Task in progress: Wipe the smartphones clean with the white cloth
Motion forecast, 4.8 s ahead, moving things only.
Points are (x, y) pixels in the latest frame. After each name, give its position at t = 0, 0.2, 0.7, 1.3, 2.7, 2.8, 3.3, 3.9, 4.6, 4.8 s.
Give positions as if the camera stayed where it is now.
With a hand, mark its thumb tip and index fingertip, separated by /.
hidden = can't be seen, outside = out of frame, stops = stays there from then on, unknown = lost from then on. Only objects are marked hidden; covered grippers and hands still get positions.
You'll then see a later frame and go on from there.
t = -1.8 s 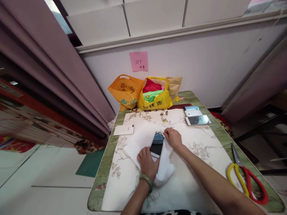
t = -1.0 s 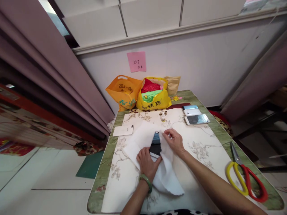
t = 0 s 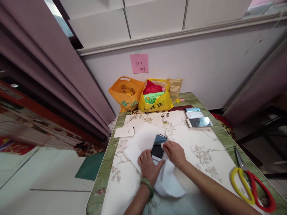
white cloth with scalloped edges: (165, 170) (165, 173) (165, 165) (164, 167) (165, 171) (165, 169) (167, 167) (170, 162) stops
left hand: (160, 159)/(152, 151) (159, 159)/(152, 151) (159, 159)/(151, 151) (158, 159)/(152, 151) (161, 159)/(152, 151) (160, 159)/(152, 151) (161, 159)/(152, 151) (161, 159)/(152, 149) (166, 163)/(160, 151) (161, 160)/(157, 147)
right hand: (164, 146)/(164, 147) (156, 154)/(157, 156) (165, 139)/(165, 140) (156, 142)/(156, 143) (156, 148)/(156, 148) (156, 143)/(156, 144) (167, 138)/(168, 139) (197, 140)/(196, 143) (189, 142)/(193, 140) (185, 141)/(189, 142)

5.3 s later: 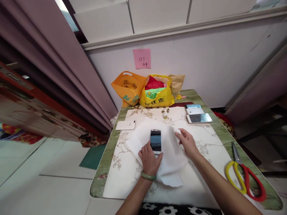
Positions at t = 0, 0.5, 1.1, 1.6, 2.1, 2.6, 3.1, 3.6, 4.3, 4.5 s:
white smartphone with black screen: (156, 142) (152, 137) (154, 142) (152, 146) (156, 142) (158, 140) (157, 142) (155, 142) (158, 141) (155, 137)
white cloth with scalloped edges: (167, 156) (163, 163) (164, 161) (163, 160) (165, 159) (162, 157) (162, 158) (161, 159) (161, 159) (160, 156)
left hand: (159, 152)/(150, 142) (156, 154)/(149, 148) (159, 154)/(149, 148) (155, 154)/(149, 148) (159, 154)/(150, 147) (155, 148)/(151, 147) (154, 149)/(150, 146) (152, 147)/(150, 147) (153, 149)/(149, 146) (148, 143)/(146, 140)
right hand: (176, 133)/(176, 132) (154, 148)/(153, 146) (159, 133)/(161, 134) (150, 135)/(152, 135) (168, 140)/(170, 142) (172, 133)/(173, 134) (165, 130)/(164, 130) (162, 134)/(160, 134) (168, 129)/(167, 131) (168, 129)/(166, 132)

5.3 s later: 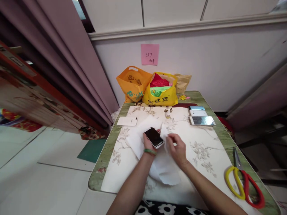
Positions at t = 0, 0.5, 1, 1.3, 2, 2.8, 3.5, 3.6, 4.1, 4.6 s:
white smartphone with black screen: (154, 137) (154, 139) (155, 141) (158, 144) (159, 148) (154, 133) (157, 144) (156, 145) (156, 143) (157, 142)
white cloth with scalloped edges: (161, 158) (162, 158) (161, 162) (162, 164) (161, 165) (161, 155) (159, 164) (159, 166) (161, 163) (162, 163)
left hand: (145, 133)/(155, 130) (145, 132)/(156, 131) (151, 134)/(159, 133) (154, 134)/(163, 136) (157, 135)/(165, 138) (153, 136)/(159, 136) (154, 134)/(163, 135) (152, 134)/(162, 135) stops
right hand: (168, 139)/(167, 138) (177, 133)/(176, 133) (165, 145)/(165, 146) (167, 128)/(167, 129) (157, 130)/(156, 130) (164, 138)/(159, 134) (157, 145)/(159, 130) (158, 153)/(159, 136) (158, 150)/(156, 136) (164, 146)/(160, 140)

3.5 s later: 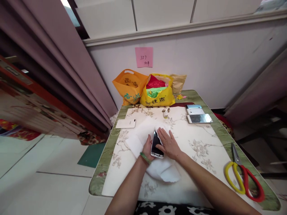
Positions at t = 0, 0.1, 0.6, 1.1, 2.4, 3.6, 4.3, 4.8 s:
white smartphone with black screen: (156, 145) (156, 145) (155, 143) (156, 143) (155, 134) (158, 141) (161, 145) (167, 140)
white cloth with scalloped edges: (159, 164) (159, 166) (161, 163) (162, 163) (160, 165) (163, 162) (170, 160) (172, 162)
left hand: (153, 135)/(162, 135) (151, 134)/(161, 135) (150, 133)/(161, 133) (149, 134)/(160, 134) (149, 134)/(162, 135) (152, 135)/(160, 134) (163, 140)/(160, 139) (167, 134)/(165, 135)
right hand: (156, 146)/(157, 131) (157, 153)/(158, 136) (157, 150)/(155, 136) (163, 146)/(159, 141) (159, 154)/(152, 147) (176, 135)/(172, 132) (181, 131)/(171, 129) (171, 137)/(170, 135)

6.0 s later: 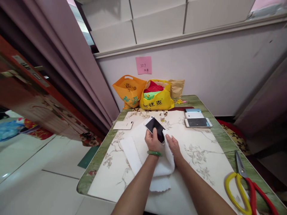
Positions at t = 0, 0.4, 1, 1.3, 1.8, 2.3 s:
white smartphone with black screen: (156, 130) (155, 147) (157, 146) (157, 134) (160, 144) (152, 133)
white cloth with scalloped edges: (163, 162) (155, 166) (157, 165) (160, 162) (161, 166) (158, 163)
left hand: (156, 130)/(156, 130) (150, 141)/(150, 142) (160, 140)/(157, 145) (157, 129)/(155, 135) (163, 139)/(159, 143) (151, 130)/(151, 134)
right hand: (167, 135)/(164, 136) (164, 137)/(163, 139) (166, 135)/(164, 137) (163, 136)/(160, 138) (168, 133)/(165, 137) (159, 140)/(157, 141)

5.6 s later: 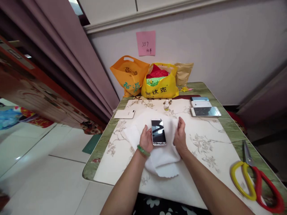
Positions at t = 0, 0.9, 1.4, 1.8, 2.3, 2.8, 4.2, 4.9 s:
white smartphone with black screen: (158, 133) (158, 137) (155, 132) (160, 139) (153, 130) (154, 126) (156, 124) (152, 132)
white cloth with scalloped edges: hidden (161, 157) (157, 156) (159, 158) (160, 152) (155, 159) (156, 156) (155, 154)
left hand: (148, 125)/(158, 125) (149, 125)/(162, 128) (146, 125)/(157, 125) (154, 127)/(165, 130) (149, 127)/(154, 124) (149, 127)/(154, 129) (150, 126)/(160, 130) (148, 125)/(159, 125)

